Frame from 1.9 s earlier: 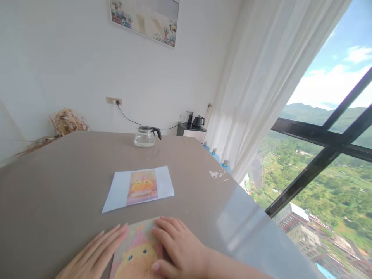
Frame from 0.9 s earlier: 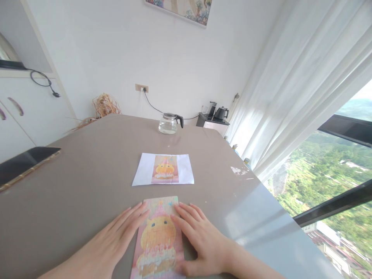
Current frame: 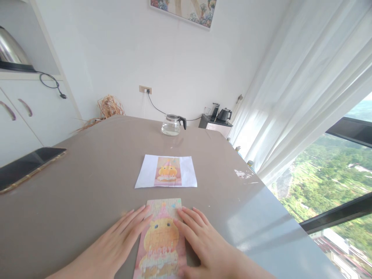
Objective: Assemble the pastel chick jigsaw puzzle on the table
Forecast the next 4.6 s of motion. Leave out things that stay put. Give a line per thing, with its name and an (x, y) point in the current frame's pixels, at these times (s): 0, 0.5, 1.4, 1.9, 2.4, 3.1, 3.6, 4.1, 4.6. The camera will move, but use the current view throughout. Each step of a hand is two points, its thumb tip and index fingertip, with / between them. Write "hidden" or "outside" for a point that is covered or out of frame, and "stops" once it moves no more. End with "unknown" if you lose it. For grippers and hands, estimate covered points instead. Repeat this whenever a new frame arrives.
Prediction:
left hand: outside/(150, 222) outside/(148, 222) outside/(152, 223) outside/(150, 223) outside/(149, 223) (144, 270)/(159, 225) (166, 276)/(179, 237) (168, 268)/(182, 237) (165, 262)/(180, 237)
right hand: outside/(173, 222) (179, 278)/(173, 222) (179, 277)/(173, 223) outside/(171, 225) outside/(172, 225) (183, 256)/(179, 241) outside outside outside

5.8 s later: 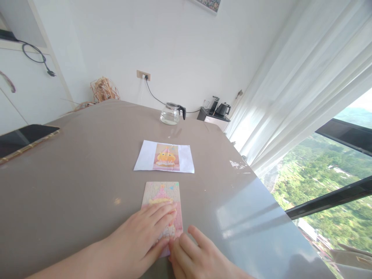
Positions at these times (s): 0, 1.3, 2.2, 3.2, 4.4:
lilac jigsaw edge piece: (167, 250) (168, 246) (173, 274) stops
left hand: (166, 238)/(178, 215) (166, 237)/(179, 216) (164, 238)/(178, 216) (163, 243)/(179, 216) (159, 239)/(178, 224)
right hand: (177, 253)/(181, 262) (176, 244)/(179, 257) (179, 260)/(178, 260) (177, 244)/(179, 250) (180, 237)/(178, 249)

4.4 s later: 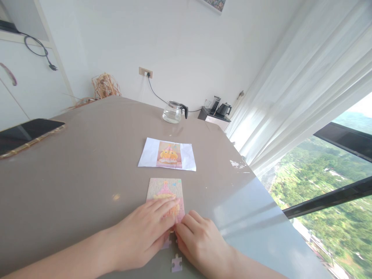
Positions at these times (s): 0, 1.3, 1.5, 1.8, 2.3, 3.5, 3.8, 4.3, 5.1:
beige jigsaw piece: hidden (173, 232) (174, 224) (172, 224) (171, 231) (172, 232) (172, 233) (171, 232) (175, 231)
left hand: (163, 232)/(181, 219) (164, 237)/(179, 221) (165, 238)/(181, 214) (163, 237)/(180, 211) (163, 237)/(179, 213) (162, 238)/(179, 213) (163, 236)/(179, 217) (164, 254)/(167, 245) (165, 259)/(168, 247)
right hand: (183, 230)/(181, 241) (185, 234)/(177, 238) (182, 241)/(175, 233) (185, 227)/(170, 231) (178, 231)/(171, 235) (181, 235)/(175, 234) (180, 235)/(175, 237) (172, 255)/(178, 241) (179, 263)/(183, 242)

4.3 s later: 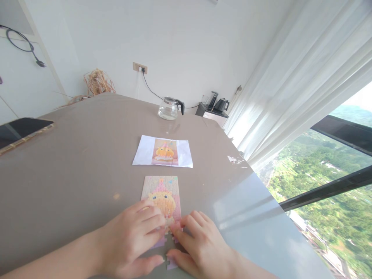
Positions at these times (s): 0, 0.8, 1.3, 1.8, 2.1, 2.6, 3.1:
left hand: (159, 253)/(163, 242) (160, 257)/(164, 245) (160, 263)/(169, 243) (163, 267)/(172, 244) (160, 269)/(173, 242) (165, 270)/(175, 238) (150, 258)/(175, 226)
right hand: (168, 253)/(174, 238) (174, 261)/(179, 239) (176, 250)/(177, 244) (181, 241)/(182, 250) (182, 243)/(182, 249) (181, 243)/(184, 248) (180, 240)/(183, 247)

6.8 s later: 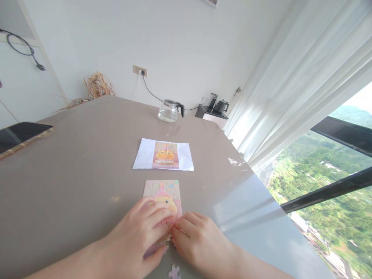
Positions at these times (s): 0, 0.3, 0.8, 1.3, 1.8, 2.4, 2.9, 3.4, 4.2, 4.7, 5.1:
beige jigsaw piece: hidden hidden (170, 235) (171, 235) (172, 233) (172, 228) (173, 228) (173, 230) (172, 258) stops
left hand: (164, 243)/(181, 227) (164, 243)/(177, 232) (165, 243)/(180, 230) (165, 241)/(178, 234) (166, 233)/(179, 231) (164, 233)/(179, 228) (162, 227)/(169, 238) (161, 228)/(168, 239) (163, 255)/(173, 256) (161, 257)/(174, 254) (161, 253)/(179, 252)
right hand: (176, 237)/(181, 248) (176, 234)/(179, 244) (176, 236)/(180, 242) (177, 235)/(183, 247) (178, 238)/(183, 248) (179, 229)/(180, 238) (181, 235)/(179, 233) (183, 239)/(177, 236) (184, 263)/(185, 253) (183, 268)/(188, 261) (182, 263)/(185, 255)

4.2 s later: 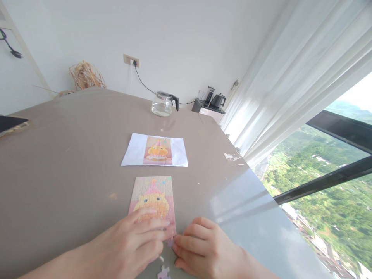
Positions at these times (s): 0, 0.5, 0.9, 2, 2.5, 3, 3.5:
beige jigsaw piece: (162, 258) (161, 257) (161, 258) (162, 271) (160, 253) (159, 240) (160, 238)
right hand: (174, 263)/(176, 252) (173, 268)/(179, 260) (172, 263)/(176, 253) outside/(161, 267) (171, 268)/(157, 268) (166, 234)/(159, 236) (175, 229)/(165, 229)

